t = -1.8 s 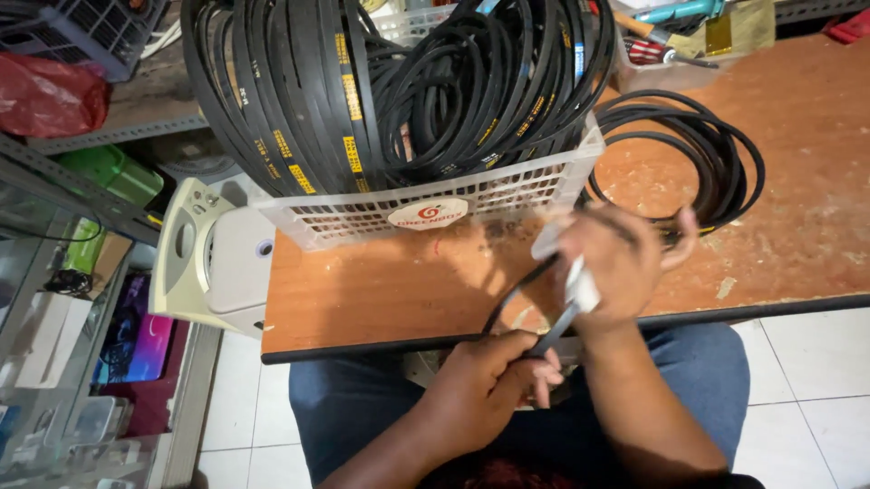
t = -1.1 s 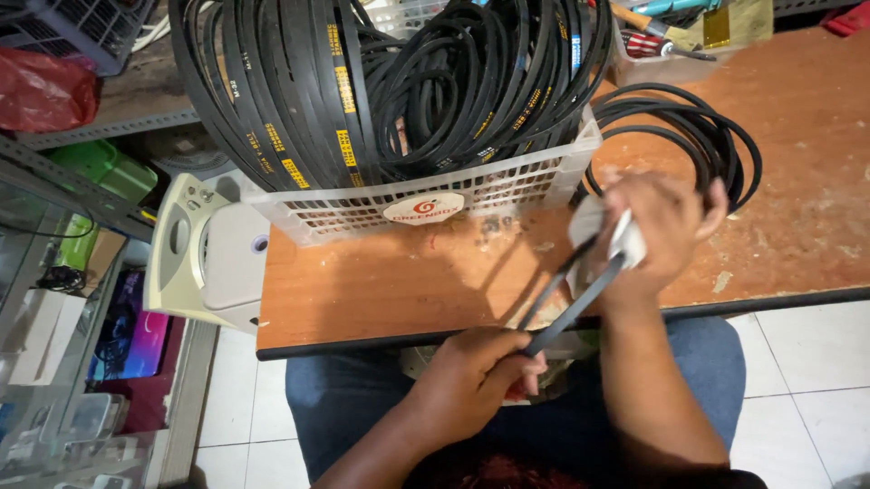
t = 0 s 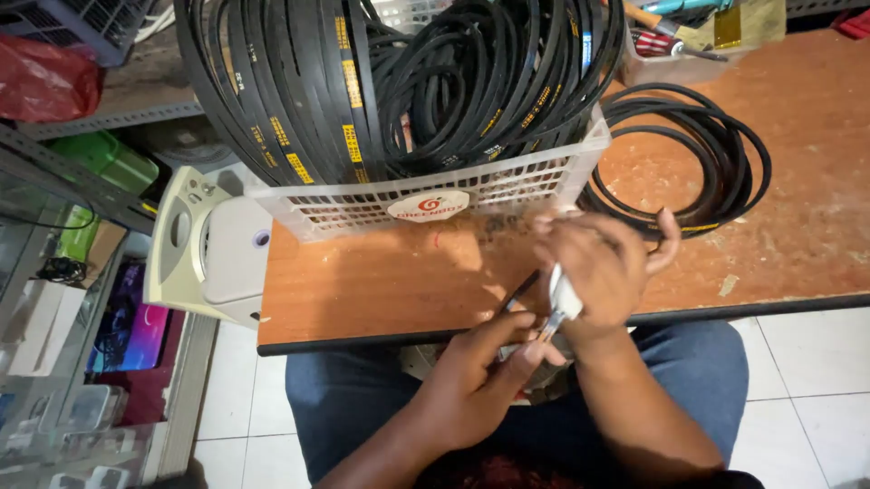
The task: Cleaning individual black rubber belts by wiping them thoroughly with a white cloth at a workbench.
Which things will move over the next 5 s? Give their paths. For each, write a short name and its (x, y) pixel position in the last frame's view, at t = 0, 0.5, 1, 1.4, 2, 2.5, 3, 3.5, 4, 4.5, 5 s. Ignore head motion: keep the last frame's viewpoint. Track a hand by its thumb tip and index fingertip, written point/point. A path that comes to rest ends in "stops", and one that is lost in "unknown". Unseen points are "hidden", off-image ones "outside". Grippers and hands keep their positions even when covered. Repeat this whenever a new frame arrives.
small black rubber V-belt: (538, 312) (573, 306) (485, 283) (453, 288) (458, 278) (458, 283) (461, 289) (457, 293) (451, 277) (443, 264) (389, 249)
white cloth: (563, 291) (638, 251) (545, 287) (503, 307) (508, 277) (519, 284) (529, 296) (527, 286) (533, 264) (525, 269) (490, 285)
left hand: (541, 350)/(552, 344) (525, 360)/(517, 392) (442, 320)/(460, 278) (424, 277)/(446, 254) (442, 301)/(462, 284) (440, 298)/(461, 286) (447, 300)/(454, 279) (410, 304)/(422, 286) (378, 282)/(392, 260) (343, 267)/(359, 248) (278, 270)/(290, 246)
right hand: (555, 243)/(547, 241) (646, 218)/(643, 206) (505, 251)/(514, 245) (479, 344)/(468, 290) (496, 302)/(490, 246) (493, 315)/(493, 279) (497, 295)/(498, 285) (541, 277)/(554, 275) (513, 255)/(531, 222) (539, 236)/(560, 219) (493, 256)/(509, 247)

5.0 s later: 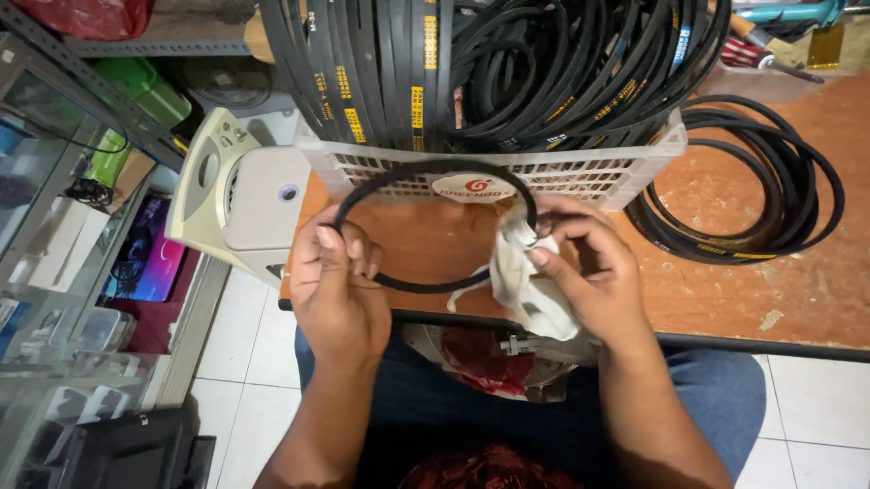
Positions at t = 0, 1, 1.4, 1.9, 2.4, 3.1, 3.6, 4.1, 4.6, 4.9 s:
small black rubber V-belt: (435, 225) (514, 285) (468, 240) (512, 246) (520, 243) (508, 248) (514, 249) (533, 261) (553, 258) (559, 238)
white cloth: (530, 278) (554, 267) (717, 244) (563, 239) (566, 267) (580, 252) (577, 253) (576, 242) (585, 249) (613, 240)
left hand: (321, 228)/(335, 205) (500, 296)/(507, 278) (436, 274)/(435, 248) (509, 301)/(506, 270) (510, 303)/(508, 280) (498, 306)/(492, 277) (504, 313)/(499, 286) (499, 334)/(503, 314) (470, 294)/(486, 277) (500, 282)/(500, 230)
right hand: (539, 250)/(557, 244) (603, 307)/(607, 297) (858, 232)/(834, 214) (557, 261)/(573, 233) (546, 306)/(544, 282) (577, 250)/(585, 242) (583, 248)/(586, 232) (607, 240)/(602, 199) (602, 218)/(619, 186) (615, 227)/(616, 210)

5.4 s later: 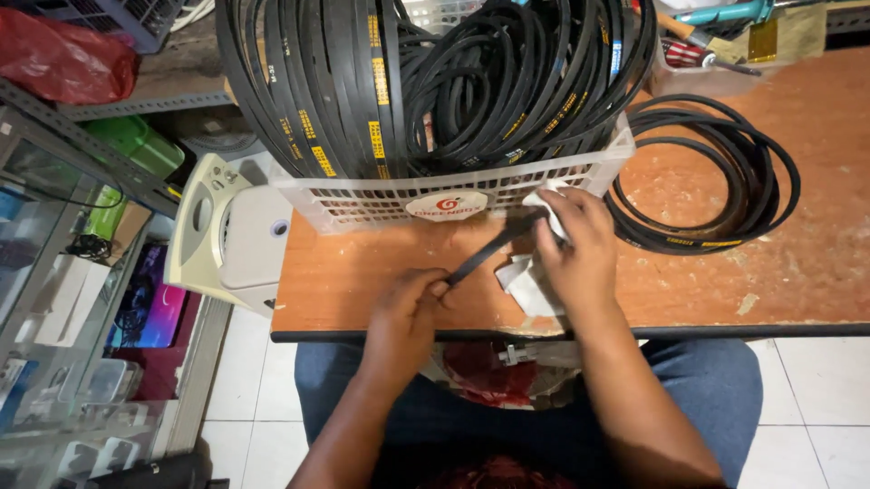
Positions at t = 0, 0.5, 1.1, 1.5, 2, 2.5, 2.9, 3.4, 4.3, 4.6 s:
small black rubber V-belt: (489, 249) (486, 272) (502, 237) (474, 244) (484, 242) (472, 261) (456, 252) (471, 247) (468, 262) (493, 253)
white cloth: (538, 255) (520, 242) (489, 276) (499, 277) (462, 292) (522, 280) (526, 274) (525, 258) (503, 284) (548, 247)
left hand: (435, 282)/(448, 268) (475, 304)/(482, 284) (463, 301)/(472, 273) (465, 296)/(473, 278) (452, 298)/(462, 273) (430, 295)/(443, 280) (393, 269)/(408, 255) (423, 279)/(436, 261) (463, 287)/(461, 256) (471, 280)/(479, 253)
right hand: (536, 215)/(537, 194) (518, 255)/(505, 233) (481, 322)/(473, 284) (499, 268)/(497, 256) (466, 307)/(462, 296) (526, 227)/(529, 213) (528, 222)/(534, 204) (525, 237)/(516, 223) (502, 267)/(507, 252) (568, 214)/(578, 191)

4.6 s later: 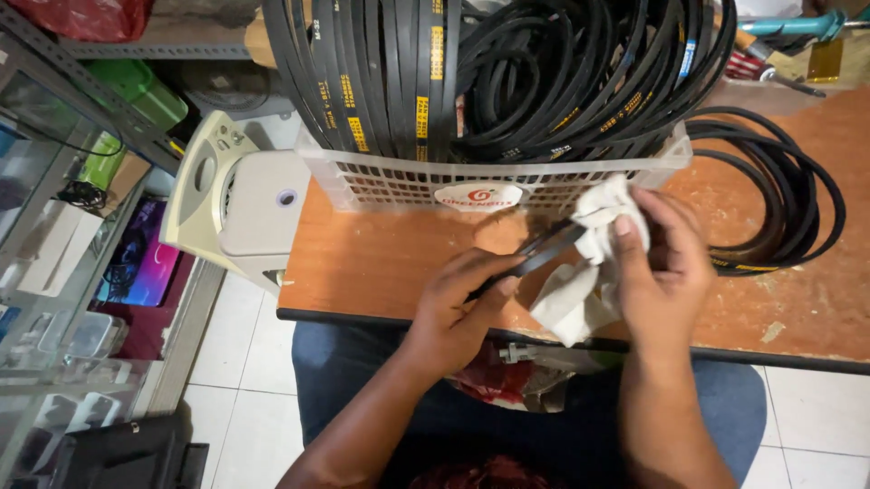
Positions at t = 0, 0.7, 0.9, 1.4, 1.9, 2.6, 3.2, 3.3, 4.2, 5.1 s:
small black rubber V-belt: (533, 255) (518, 258) (528, 244) (515, 259) (510, 259) (498, 236) (484, 267) (479, 266) (512, 251) (537, 267)
white cloth: (590, 255) (556, 268) (523, 262) (549, 274) (518, 258) (577, 272) (574, 287) (572, 297) (560, 319) (579, 262)
left hand: (508, 282)/(519, 255) (517, 273)/(527, 253) (516, 276)/(519, 271) (508, 280)/(518, 255) (501, 280)/(509, 260) (491, 263)/(505, 239) (422, 229)/(442, 212) (393, 222)/(411, 206) (542, 326)/(440, 214) (526, 308)/(523, 287)
right hand: (617, 223)/(631, 200) (569, 251)/(577, 230) (522, 284)/(526, 263) (569, 237)/(563, 225) (524, 284)/(520, 271) (603, 243)/(600, 228) (582, 259)/(589, 227) (575, 271)/(580, 234) (549, 297)/(559, 279) (604, 268)/(599, 247)

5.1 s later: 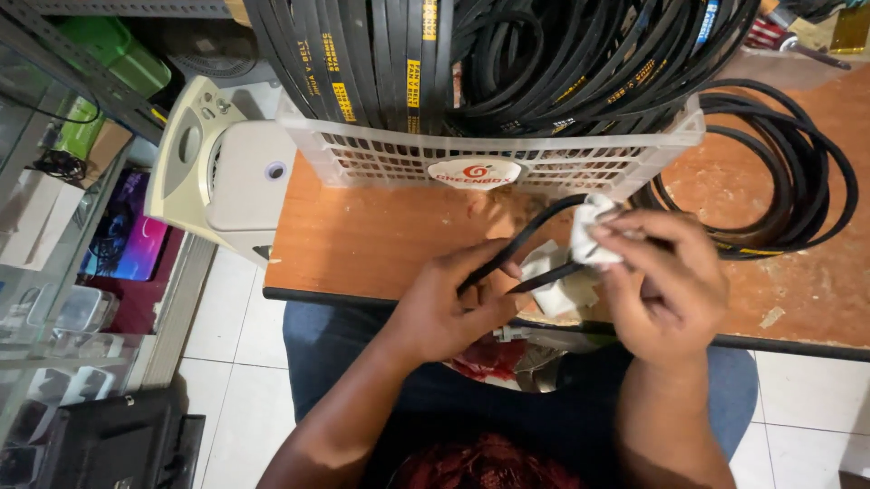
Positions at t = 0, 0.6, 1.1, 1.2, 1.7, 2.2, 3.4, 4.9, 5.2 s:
small black rubber V-belt: (537, 251) (537, 224) (535, 248) (536, 255) (544, 274) (524, 249) (517, 250) (489, 239) (510, 263)
white cloth: (582, 247) (532, 257) (576, 243) (588, 244) (584, 256) (519, 282) (542, 265) (504, 259) (544, 261)
left hand: (523, 295)/(521, 272) (515, 285)/(513, 219) (516, 308)/(516, 256) (516, 315)/(518, 263) (515, 334)/(529, 272) (497, 309)/(507, 243) (522, 326)/(481, 218) (510, 304)/(474, 210) (540, 327)/(485, 204)
right hand: (607, 254)/(604, 231) (518, 305)/(512, 275) (593, 267)/(600, 245) (614, 255)/(618, 233) (635, 216)/(622, 209) (516, 265)/(514, 220) (564, 266)/(548, 260) (522, 282)/(500, 285) (541, 284)/(529, 278)

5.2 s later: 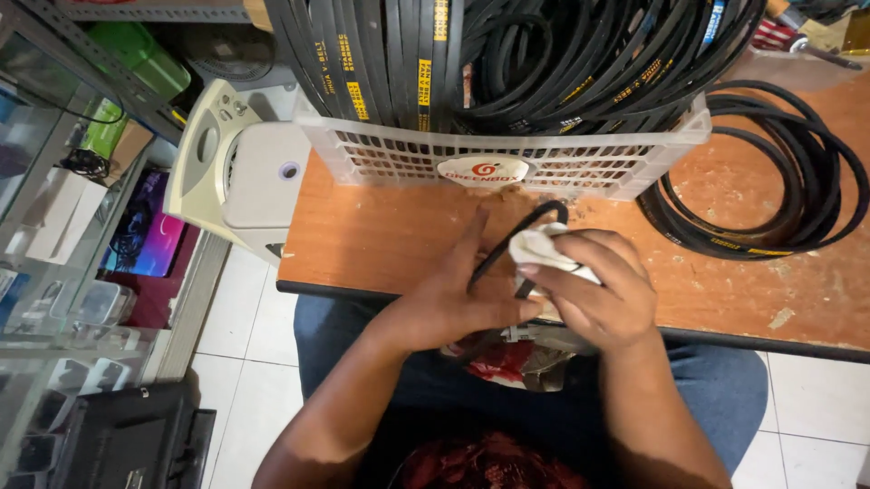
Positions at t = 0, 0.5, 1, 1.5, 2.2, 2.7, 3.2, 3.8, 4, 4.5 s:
small black rubber V-belt: (514, 255) (518, 242) (522, 238) (533, 260) (537, 227) (531, 294) (531, 278) (502, 242) (497, 242) (495, 252)
white cloth: (546, 254) (538, 233) (540, 261) (569, 257) (553, 257) (559, 266) (561, 269) (517, 273) (511, 291) (511, 311)
left hand: (541, 316)/(490, 199) (518, 279)/(483, 212) (551, 296)/(489, 206) (540, 324)/(488, 202) (535, 280)/(476, 196) (516, 388)/(522, 215) (533, 348)/(533, 225) (525, 312)/(502, 179) (523, 317)/(499, 179) (517, 327)/(484, 175)
right hand: (544, 276)/(532, 270) (531, 263)/(529, 258) (519, 276)/(515, 245) (576, 249)/(574, 233) (543, 262)/(541, 255) (556, 259)/(567, 226) (545, 271)/(557, 237) (520, 288)/(505, 306) (535, 295)/(509, 323) (566, 327)/(527, 347)

